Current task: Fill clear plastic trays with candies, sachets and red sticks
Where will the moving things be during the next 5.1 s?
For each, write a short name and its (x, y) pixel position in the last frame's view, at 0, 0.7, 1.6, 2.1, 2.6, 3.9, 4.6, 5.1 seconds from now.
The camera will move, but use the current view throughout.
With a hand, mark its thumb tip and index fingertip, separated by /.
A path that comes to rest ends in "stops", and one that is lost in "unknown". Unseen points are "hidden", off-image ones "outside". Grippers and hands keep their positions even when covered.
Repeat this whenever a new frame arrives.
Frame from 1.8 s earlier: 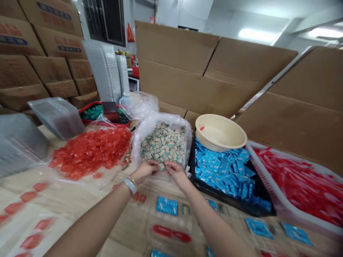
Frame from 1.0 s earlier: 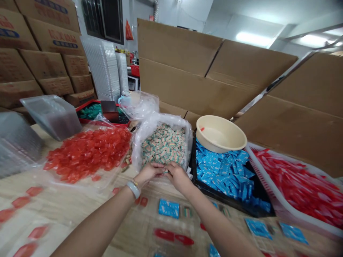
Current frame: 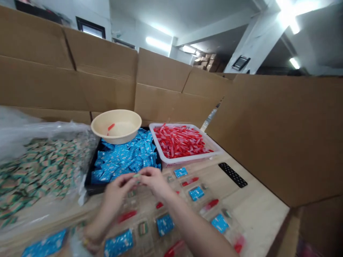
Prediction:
small beige and green sachet: (137, 178) (191, 169) (190, 169) (191, 169) (190, 168) hidden (187, 176) (187, 176)
left hand: (138, 178)/(136, 175) (191, 175)/(191, 173) (190, 174)/(190, 173) (190, 174)/(191, 173) (190, 174)/(192, 174) outside/(3, 172) unknown
right hand: (138, 178)/(138, 177) (193, 167)/(192, 166) (194, 168)/(191, 168) (195, 169)/(191, 170) (193, 168)/(192, 171) unknown

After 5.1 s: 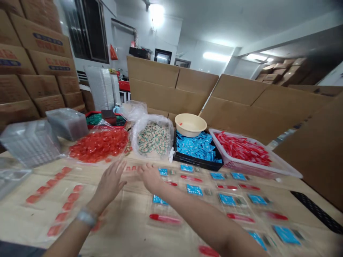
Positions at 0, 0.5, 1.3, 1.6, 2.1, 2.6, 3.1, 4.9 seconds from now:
clear insert tray with red candies: (133, 169) (171, 168) (163, 175) (162, 172) (163, 177) (160, 178) stops
clear insert tray with red candies: (98, 221) (98, 221) (98, 221) (98, 221) (98, 221) (103, 205) (137, 217) (152, 201)
clear insert tray with red candies: (66, 207) (66, 207) (66, 207) (66, 207) (66, 207) (66, 207) (66, 207) (198, 178)
left hand: (127, 178)/(128, 167) (162, 161)/(161, 159) (153, 164)/(153, 161) (152, 161)/(153, 158) (151, 165)/(152, 162) (123, 228)/(127, 204) unknown
right hand: (144, 175)/(141, 174) (183, 164)/(183, 167) (176, 171)/(173, 169) (176, 168)/(173, 167) (175, 173)/(172, 170) (161, 184)/(158, 176) (157, 207)/(153, 205) (203, 173)/(203, 171)

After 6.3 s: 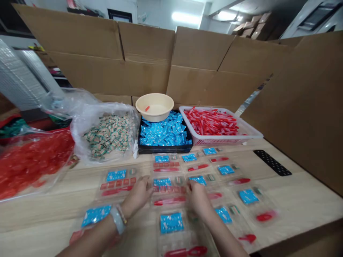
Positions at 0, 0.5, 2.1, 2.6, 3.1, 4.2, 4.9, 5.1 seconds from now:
clear insert tray with red candies: (83, 235) (83, 235) (95, 230) (166, 164) (158, 165) stops
clear tray with blue sachet and red stick: (118, 183) (118, 183) (99, 240) (166, 169) (158, 171) stops
clear tray with blue sachet and red stick: (96, 225) (96, 225) (94, 227) (166, 161) (158, 162) stops
clear tray with blue sachet and red stick: (169, 191) (169, 191) (97, 236) (166, 166) (158, 168) stops
left hand: (152, 186)/(151, 179) (148, 191)/(150, 191) (79, 219)/(80, 221) (161, 156)/(160, 154) (154, 171)/(148, 157) (55, 223)/(65, 213) outside outside
right hand: (187, 186)/(185, 190) (181, 187)/(181, 182) (115, 208)/(118, 204) unknown

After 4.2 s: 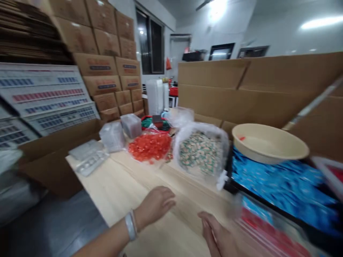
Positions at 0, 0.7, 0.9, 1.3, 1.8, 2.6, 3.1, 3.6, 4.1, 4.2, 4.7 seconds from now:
stack of clear plastic insert trays: (92, 163) (112, 169) (114, 172) (113, 174) (112, 173) (120, 175) (111, 176) (120, 176) (119, 174) (112, 174) (121, 173)
empty clear plastic insert tray: hidden hidden hidden hidden hidden hidden (174, 175) hidden hidden hidden (186, 187)
empty clear plastic insert tray: hidden hidden hidden hidden hidden hidden hidden hidden hidden (119, 176) (188, 247)
left hand: (175, 203)/(178, 199) (115, 191)/(118, 189) (117, 193)/(118, 186) (117, 192)/(118, 187) (113, 189)/(115, 175) (121, 187)/(126, 170) (103, 173)/(107, 160) (121, 186)/(124, 169) (119, 185)/(121, 168) (106, 171)/(106, 160) (124, 184)/(127, 178)

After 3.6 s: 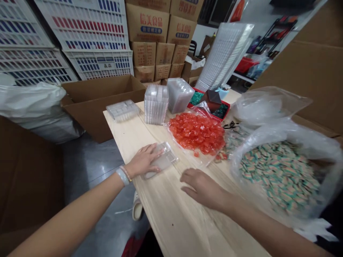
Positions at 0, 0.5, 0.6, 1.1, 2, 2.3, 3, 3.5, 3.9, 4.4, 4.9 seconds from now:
stack of clear plastic insert trays: (160, 158) (158, 155) (154, 156) (161, 155) (158, 156) (155, 148) (152, 155) (153, 152) (155, 152) (151, 147) (144, 150)
empty clear plastic insert tray: hidden hidden (156, 155) outside (210, 249) stops
empty clear plastic insert tray: hidden hidden hidden hidden hidden (181, 162) (189, 173) stops
empty clear plastic insert tray: hidden hidden hidden hidden hidden hidden hidden hidden hidden (162, 168) (162, 191)
left hand: (160, 171)/(164, 150) (159, 169)/(162, 147) (148, 150)/(147, 133) (162, 169)/(165, 161) (160, 168)/(161, 166) (157, 159)/(157, 161) (159, 165)/(158, 169) (155, 164)/(155, 155) (154, 163)/(156, 154) (152, 155)/(151, 156) (168, 186)/(165, 181)
right hand: (184, 188)/(183, 187) (164, 167)/(163, 168) (169, 164)/(167, 164) outside (171, 167)/(169, 166) (183, 168)/(182, 164) (168, 173)/(165, 171) (164, 168)/(159, 161) (164, 172)/(159, 165) (163, 170)/(160, 165) (183, 173)/(178, 167)

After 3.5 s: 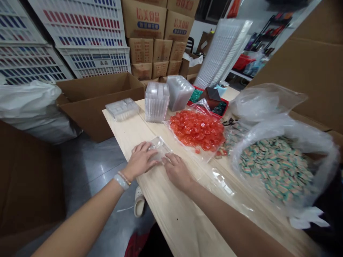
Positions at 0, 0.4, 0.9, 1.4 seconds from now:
stack of clear plastic insert trays: (155, 151) (157, 151) (153, 145) (147, 149)
empty clear plastic insert tray: hidden hidden (164, 166) (166, 188)
left hand: (157, 162)/(157, 153) (157, 161)/(158, 153) (154, 153)/(154, 154) (172, 183)/(169, 178)
right hand: (166, 165)/(161, 159) (167, 169)/(161, 163) (166, 168)/(162, 163) (186, 170)/(181, 164)

